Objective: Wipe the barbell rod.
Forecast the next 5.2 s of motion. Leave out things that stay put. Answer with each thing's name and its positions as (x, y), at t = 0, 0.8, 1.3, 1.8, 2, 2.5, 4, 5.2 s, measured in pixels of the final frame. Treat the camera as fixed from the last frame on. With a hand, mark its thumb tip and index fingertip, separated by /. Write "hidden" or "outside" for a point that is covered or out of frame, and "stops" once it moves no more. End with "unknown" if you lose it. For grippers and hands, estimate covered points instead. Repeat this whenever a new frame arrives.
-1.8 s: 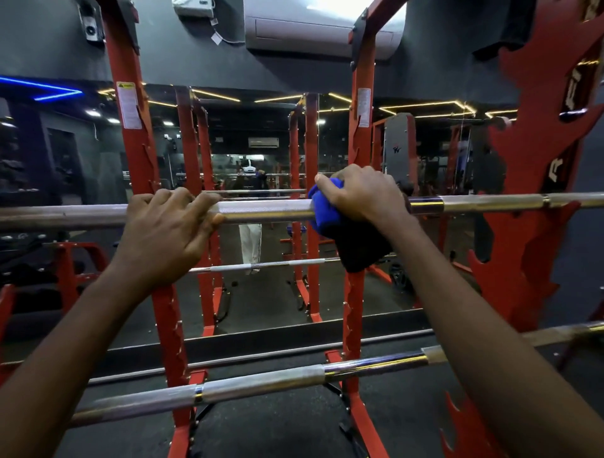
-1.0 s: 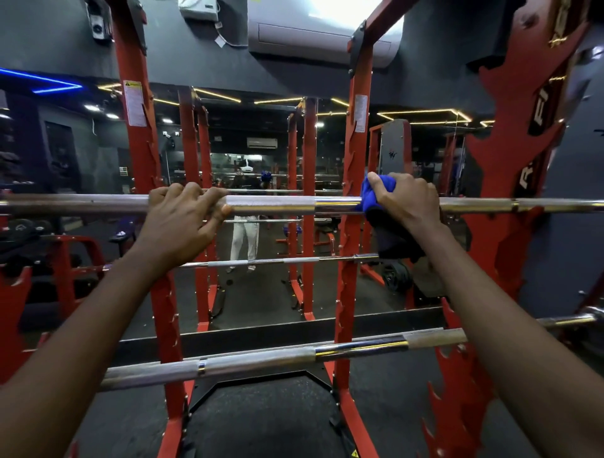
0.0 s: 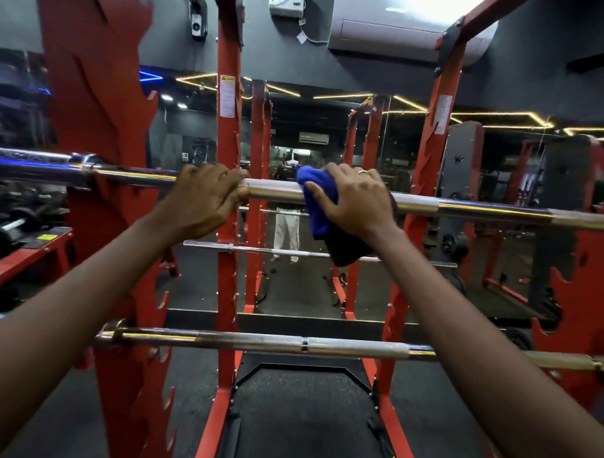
blue and black cleaning cloth: (335, 212) (340, 211) (348, 212) (356, 213) (341, 222) (300, 208) (150, 197) (147, 190)
left hand: (241, 189)/(243, 177) (211, 199)/(216, 172) (218, 206)/(216, 177) (214, 192)/(218, 175) (210, 187)/(217, 175) (196, 188)/(196, 165) (77, 177)/(84, 148) (76, 173)/(82, 146)

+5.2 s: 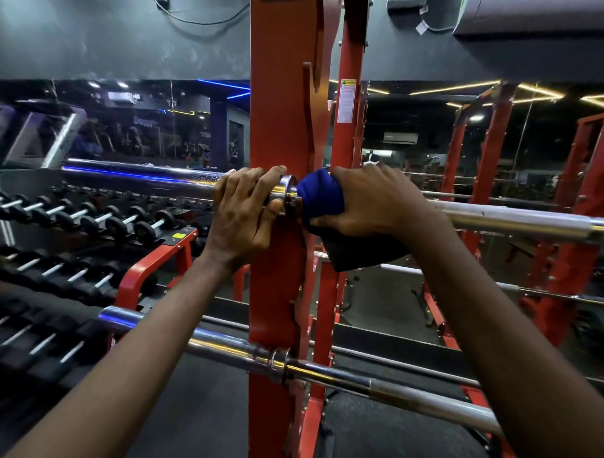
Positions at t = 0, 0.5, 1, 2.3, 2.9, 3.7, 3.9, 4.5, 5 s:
blue and black cleaning cloth: (340, 215) (343, 206) (296, 171) (212, 183) (202, 188) (213, 190) (158, 187) (149, 185) (109, 182)
left hand: (273, 196)/(276, 167) (273, 200)/(277, 169) (211, 167)/(222, 152) (159, 174)/(174, 161) (131, 184)/(142, 153) (104, 174)/(121, 157) (110, 177)/(121, 157) (98, 178)/(112, 153) (45, 178)/(62, 150)
right hand: (311, 219)/(335, 190) (309, 179)/(330, 183) (271, 157)/(294, 136) (200, 177)/(207, 134) (191, 180)/(209, 156) (196, 168)/(225, 158) (145, 181)/(163, 159) (134, 177)/(155, 155) (88, 158)/(123, 153)

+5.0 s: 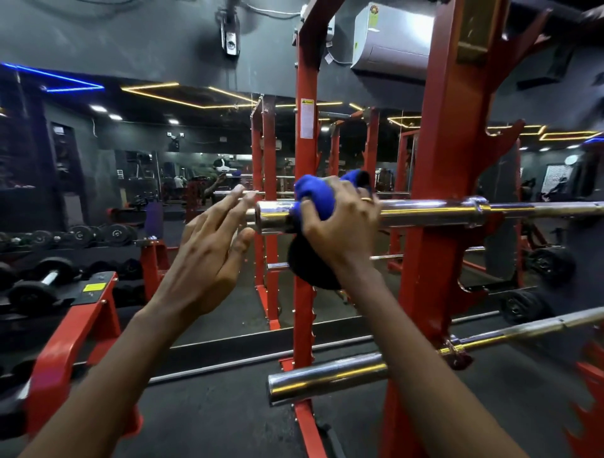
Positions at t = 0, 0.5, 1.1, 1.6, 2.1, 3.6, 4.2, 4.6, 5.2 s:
blue and black cleaning cloth: (323, 223) (352, 226) (404, 222) (419, 221) (423, 224) (411, 219) (390, 220) (335, 229) (416, 217)
left hand: (246, 230)/(251, 191) (268, 225)/(273, 195) (276, 182)/(273, 211) (283, 217)/(289, 188) (279, 191)/(272, 209) (291, 183)/(280, 215) (277, 211)/(288, 199) (283, 221)/(285, 191) (277, 177)/(279, 204)
right hand: (306, 199)/(318, 188) (346, 241)/(356, 199) (384, 211)/(398, 188) (407, 203)/(419, 188) (417, 221)/(434, 193) (405, 198)/(414, 184) (379, 201)/(386, 186) (319, 252)/(321, 220) (409, 195)/(420, 184)

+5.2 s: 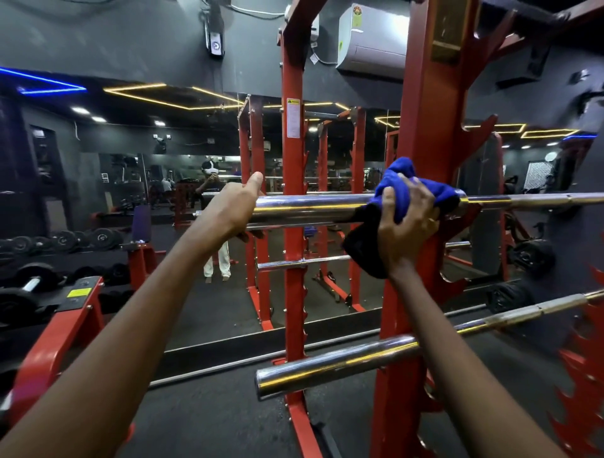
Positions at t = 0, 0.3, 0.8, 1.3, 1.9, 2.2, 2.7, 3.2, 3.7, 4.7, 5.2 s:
blue and black cleaning cloth: (396, 210) (298, 222) (416, 216) (369, 219) (299, 280) (261, 275) (229, 277) (238, 246) (241, 234) (230, 213) (229, 214)
left hand: (259, 173)/(262, 200) (247, 193)/(254, 171) (279, 215)/(274, 194) (259, 176)/(261, 196) (178, 235)/(180, 229) (127, 266)/(123, 248) (98, 269)/(96, 251) (137, 243)/(136, 229) (169, 227)/(170, 217) (198, 210)/(204, 209) (196, 214)/(198, 208)
right hand: (389, 189)/(400, 178) (261, 233)/(281, 198) (405, 213)/(419, 189) (343, 212)/(362, 191) (295, 294)/(275, 267) (257, 267)/(247, 246) (220, 266)/(214, 250) (233, 234)/(233, 224) (237, 225)/(235, 217) (218, 211)/(221, 207) (221, 207)/(226, 207)

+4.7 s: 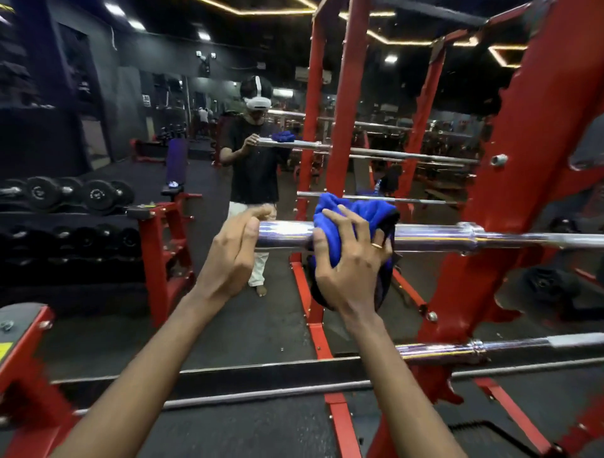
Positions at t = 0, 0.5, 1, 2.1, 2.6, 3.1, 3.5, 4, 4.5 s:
blue and black cleaning cloth: (351, 244) (344, 240) (311, 256) (416, 243) (383, 247) (325, 245) (410, 239) (333, 244) (387, 252)
left hand: (251, 220)/(268, 212) (245, 233)/(251, 212) (237, 237)/(253, 217) (280, 206)/(270, 237) (250, 229)/(263, 210) (240, 222)/(262, 205) (252, 227)/(267, 215) (242, 220)/(265, 208) (264, 234)/(269, 218)
right hand: (316, 234)/(323, 215) (323, 215)/(332, 212) (289, 271)/(300, 248) (401, 211)/(415, 205) (375, 247)/(393, 224) (292, 239)/(311, 223) (401, 226)/(417, 215) (298, 240)/(320, 211) (366, 254)/(383, 231)

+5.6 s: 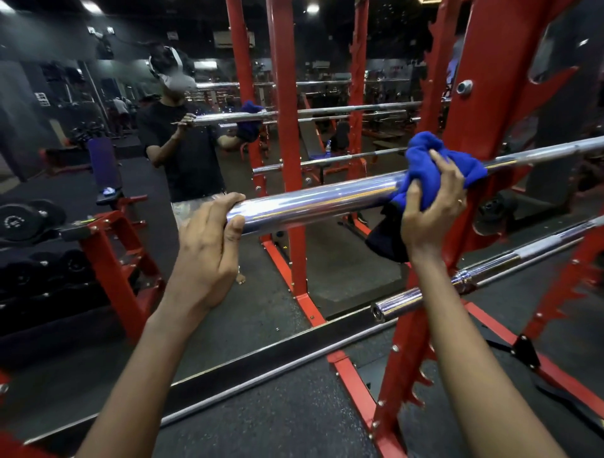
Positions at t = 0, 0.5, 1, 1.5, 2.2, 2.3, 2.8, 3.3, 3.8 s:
blue and black cleaning cloth: (423, 189) (388, 196) (283, 240) (418, 191) (361, 210) (404, 196) (286, 234) (467, 184) (474, 194)
left hand: (235, 217)/(241, 200) (224, 182)/(240, 206) (220, 212)/(228, 187) (231, 212)/(244, 200) (238, 212)/(248, 192) (235, 216)/(245, 194) (239, 217)/(242, 193) (367, 209)/(347, 169) (403, 209)/(375, 179)
right hand: (413, 178)/(429, 157) (367, 186)/(384, 164) (264, 266)/(274, 235) (412, 173)/(430, 157) (349, 202)/(367, 171) (392, 184)/(412, 162) (277, 259)/(278, 213) (464, 164)/(471, 153) (469, 180)/(484, 158)

